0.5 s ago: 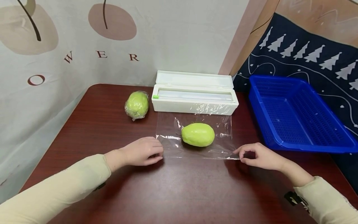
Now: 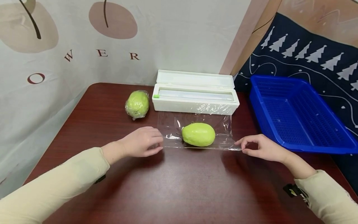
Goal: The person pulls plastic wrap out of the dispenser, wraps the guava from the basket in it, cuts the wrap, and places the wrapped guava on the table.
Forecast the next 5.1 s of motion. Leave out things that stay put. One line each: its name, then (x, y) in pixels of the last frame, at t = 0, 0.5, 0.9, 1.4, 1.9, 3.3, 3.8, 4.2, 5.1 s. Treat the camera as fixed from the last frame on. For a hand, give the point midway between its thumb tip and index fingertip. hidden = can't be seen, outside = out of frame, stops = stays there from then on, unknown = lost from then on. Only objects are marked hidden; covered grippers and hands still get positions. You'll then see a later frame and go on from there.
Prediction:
green guava: (199, 134) (199, 134) (199, 134) (199, 134) (199, 134) (198, 127) (197, 127) (198, 126) (200, 121)
clear plastic wrap sheet: (196, 133) (196, 132) (196, 130) (196, 129) (195, 129) (194, 126) (195, 124) (195, 123) (196, 120)
left hand: (156, 147) (156, 138) (157, 132) (157, 124) (166, 124) (170, 111) (184, 129) (186, 128) (187, 122)
right hand: (239, 152) (238, 144) (235, 135) (229, 129) (224, 129) (200, 130) (198, 130) (199, 127) (202, 119)

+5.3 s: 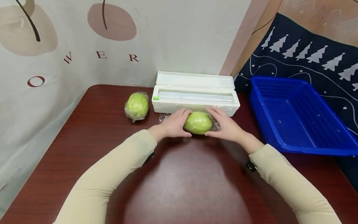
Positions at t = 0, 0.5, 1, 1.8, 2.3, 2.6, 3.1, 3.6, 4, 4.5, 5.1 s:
left hand: (187, 124) (188, 122) (187, 119) (185, 118) (186, 116) (185, 115) (184, 116) (184, 117) (186, 116) (184, 112) (187, 117)
right hand: (200, 123) (200, 124) (201, 120) (202, 118) (202, 117) (202, 117) (203, 116) (204, 116) (204, 116) (200, 117) (201, 118)

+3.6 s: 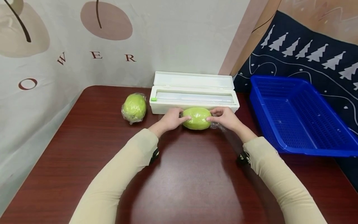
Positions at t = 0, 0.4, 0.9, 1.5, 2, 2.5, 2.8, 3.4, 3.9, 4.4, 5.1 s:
clear plastic wrap sheet: (195, 118) (196, 117) (195, 117) (196, 118) (196, 118) (193, 119) (192, 120) (192, 120) (191, 120) (191, 120) (183, 122)
left hand: (183, 118) (185, 117) (183, 113) (185, 118) (180, 112) (150, 96) (151, 97) stops
right hand: (203, 117) (203, 117) (199, 118) (200, 120) (202, 117) (201, 117) (200, 117) (200, 118) (199, 118) (199, 118) (182, 99)

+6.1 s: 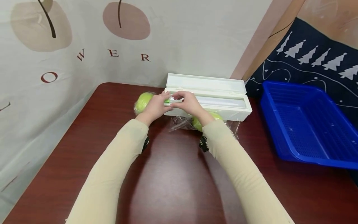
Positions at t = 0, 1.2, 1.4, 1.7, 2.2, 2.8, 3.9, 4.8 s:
small green cutter slider: (167, 103) (168, 100) (168, 101) (169, 100) (170, 100) (171, 101) (185, 102) (193, 102)
right hand: (166, 100) (165, 102) (165, 102) (165, 102) (167, 103) (169, 103) (183, 104) (191, 105)

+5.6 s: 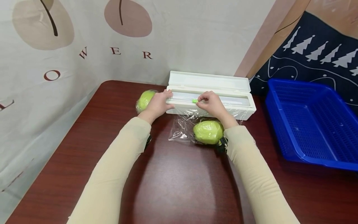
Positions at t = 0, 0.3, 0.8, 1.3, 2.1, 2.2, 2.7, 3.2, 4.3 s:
small green cutter slider: (195, 101) (196, 101) (199, 101) (203, 102) (205, 102) (205, 102) (209, 102) (211, 103) (213, 103)
right hand: (193, 103) (194, 104) (197, 104) (202, 104) (203, 104) (204, 104) (208, 105) (210, 104) (212, 105)

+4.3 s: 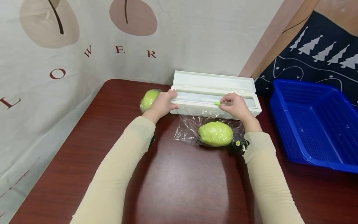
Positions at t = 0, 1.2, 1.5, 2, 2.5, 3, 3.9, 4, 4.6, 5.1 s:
small green cutter slider: (217, 103) (233, 105) (238, 105) (250, 107) (253, 107) (253, 107) (255, 108) (255, 108) (258, 109) (259, 109)
right hand: (216, 105) (233, 106) (237, 107) (249, 108) (252, 108) (253, 109) (254, 109) (254, 109) (257, 109) (246, 116)

